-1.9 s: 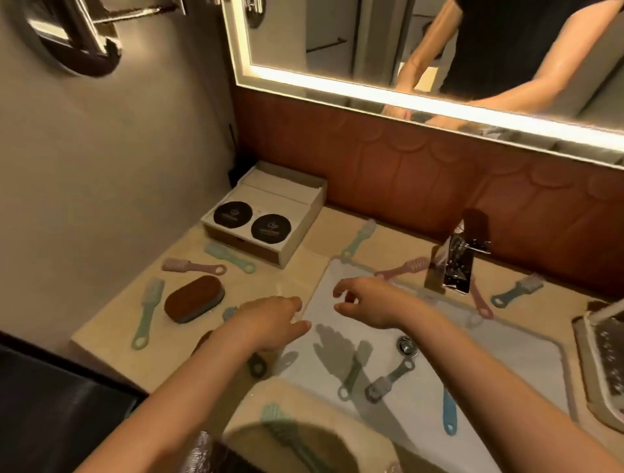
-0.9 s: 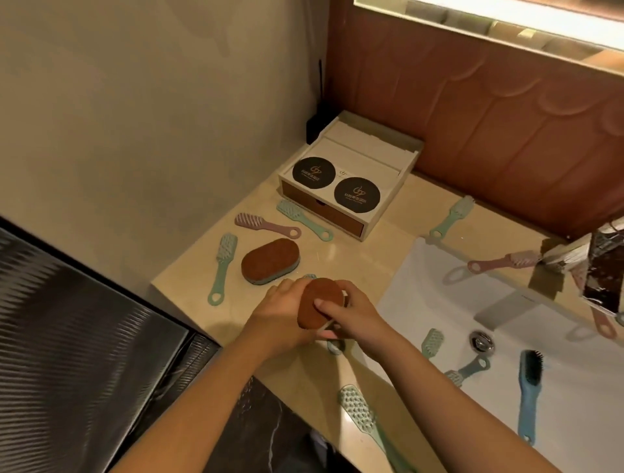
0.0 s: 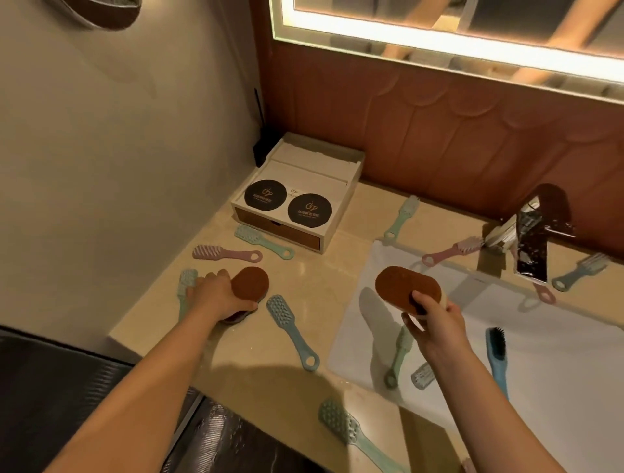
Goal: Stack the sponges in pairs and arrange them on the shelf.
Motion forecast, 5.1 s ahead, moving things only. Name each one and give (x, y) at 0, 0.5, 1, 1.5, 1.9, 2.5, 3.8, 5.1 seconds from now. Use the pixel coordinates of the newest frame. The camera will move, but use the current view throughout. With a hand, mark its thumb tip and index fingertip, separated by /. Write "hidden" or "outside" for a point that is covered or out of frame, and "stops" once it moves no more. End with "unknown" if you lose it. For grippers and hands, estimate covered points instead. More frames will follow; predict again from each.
yellow sponge with brown pad: (409, 291) (454, 300) (547, 300) outside outside outside outside outside
blue sponge with brown pad: (245, 290) (281, 274) (442, 294) (536, 315) (584, 330) outside outside outside
left hand: (260, 304)/(225, 285) (284, 275)/(265, 257) (429, 274)/(434, 272) (535, 281)/(557, 300) outside/(594, 311) outside outside outside
right hand: (411, 292)/(426, 290) (459, 298)/(470, 292) (545, 302)/(553, 280) outside outside outside outside outside

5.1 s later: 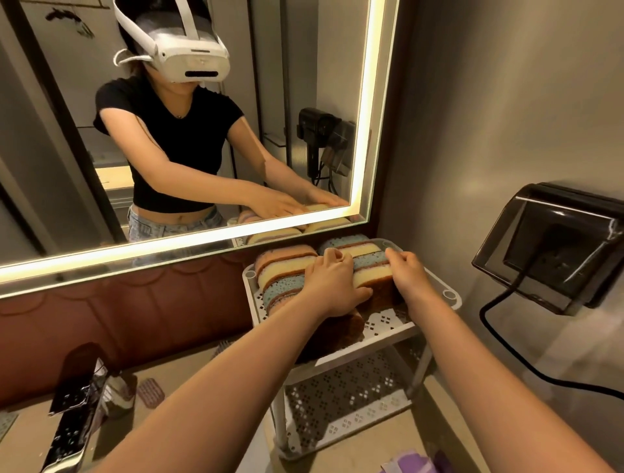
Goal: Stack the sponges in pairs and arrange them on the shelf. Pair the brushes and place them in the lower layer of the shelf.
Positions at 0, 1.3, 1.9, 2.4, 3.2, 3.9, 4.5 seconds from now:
left hand: (371, 288)/(351, 252) (187, 352)/(200, 322) outside outside outside outside outside
right hand: (386, 247)/(388, 255) (218, 315)/(228, 295) outside outside outside outside outside

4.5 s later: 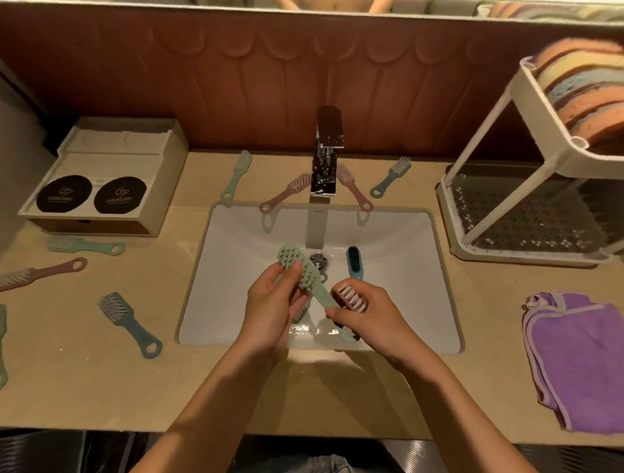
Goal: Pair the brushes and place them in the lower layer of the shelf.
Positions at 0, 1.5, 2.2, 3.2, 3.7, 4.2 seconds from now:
large green brush: (314, 286) (437, 272) (479, 253) (483, 233) (479, 239) (481, 239)
large pink brush: (353, 301) (481, 248) (506, 253) stops
left hand: (300, 265)/(309, 264) (437, 251)/(442, 251) (474, 245)/(474, 243) (509, 209)/(502, 204) stops
right hand: (324, 310)/(328, 306) (488, 241)/(476, 241) (470, 260)/(469, 236) (482, 231)/(470, 225) (488, 241)/(476, 227) (493, 241)/(483, 227)

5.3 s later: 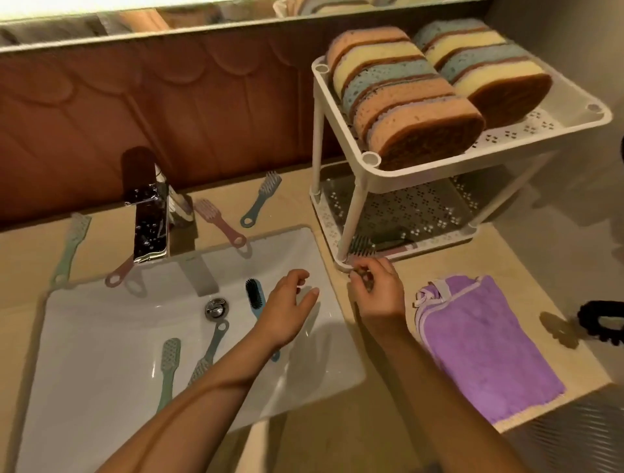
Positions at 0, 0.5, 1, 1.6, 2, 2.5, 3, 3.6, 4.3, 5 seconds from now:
small green brush: (169, 372) (169, 372) (169, 372) (173, 372) (180, 378) (174, 372) (224, 349) (307, 312) (307, 307) (315, 306)
small gray-blue brush: (210, 352) (210, 352) (197, 362) (207, 381) (203, 366) (199, 376) (255, 350) (366, 299) (362, 219) (367, 226)
left hand: (317, 286)/(309, 273) (200, 370)/(197, 367) (159, 390)/(149, 384) (161, 394)/(159, 388) (159, 388)/(160, 386) (173, 392)/(176, 382) (223, 360)/(240, 347) (298, 306)/(313, 316) (303, 301)/(313, 310) (310, 300)/(323, 306)
right hand: (354, 271)/(350, 264) (252, 338)/(255, 333) (207, 359)/(201, 349) (226, 379)/(221, 368) (213, 375)/(213, 359) (201, 346)/(194, 356) (255, 320)/(252, 317) (356, 283)/(356, 276) (353, 225)/(349, 219) (352, 225)/(345, 219)

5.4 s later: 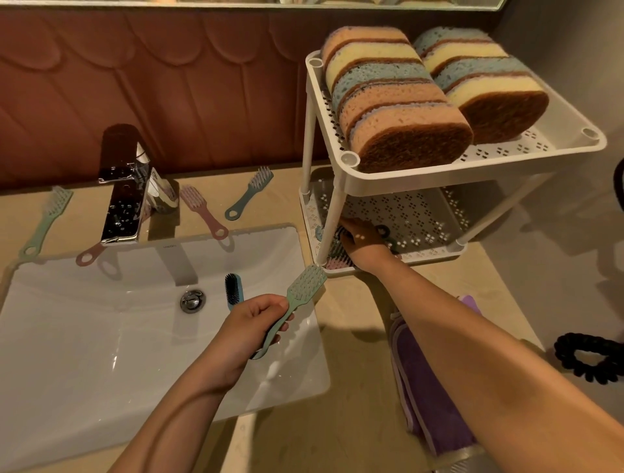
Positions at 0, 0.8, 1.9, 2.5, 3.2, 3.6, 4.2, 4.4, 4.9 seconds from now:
small green brush: (290, 308) (334, 311) (349, 230) (338, 218) (340, 221) (355, 220) stops
left hand: (285, 301)/(299, 307) (331, 319)/(339, 328) (336, 233)/(333, 224) (334, 235)/(331, 229) (334, 234)/(333, 225) (334, 234)/(328, 230) (213, 276)/(221, 283) (192, 270)/(200, 278) (213, 243)/(215, 248)
right hand: (343, 235)/(334, 218) (333, 297)/(325, 290) (362, 230)/(361, 214) (332, 206)/(339, 188) (329, 224)/(329, 208) (339, 244)/(336, 242) (252, 262)/(251, 266) (234, 244)/(230, 238) (228, 230)/(226, 211)

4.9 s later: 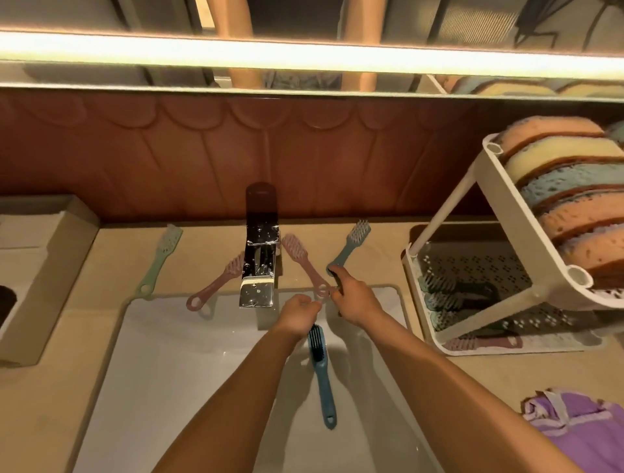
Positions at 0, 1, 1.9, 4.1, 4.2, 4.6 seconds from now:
small pink brush: (306, 265) (324, 360) (332, 406) (366, 331) (367, 331) (377, 339)
small gray-blue brush: (348, 248) (384, 350) (389, 428) hidden (417, 261) (440, 271)
left hand: (319, 301)/(316, 303) (331, 369)/(342, 381) outside/(350, 459) (394, 343)/(402, 353) (396, 344)/(404, 353) (405, 358)/(411, 362)
right hand: (332, 287)/(328, 265) (368, 373)/(364, 362) (404, 457)/(387, 466) unknown

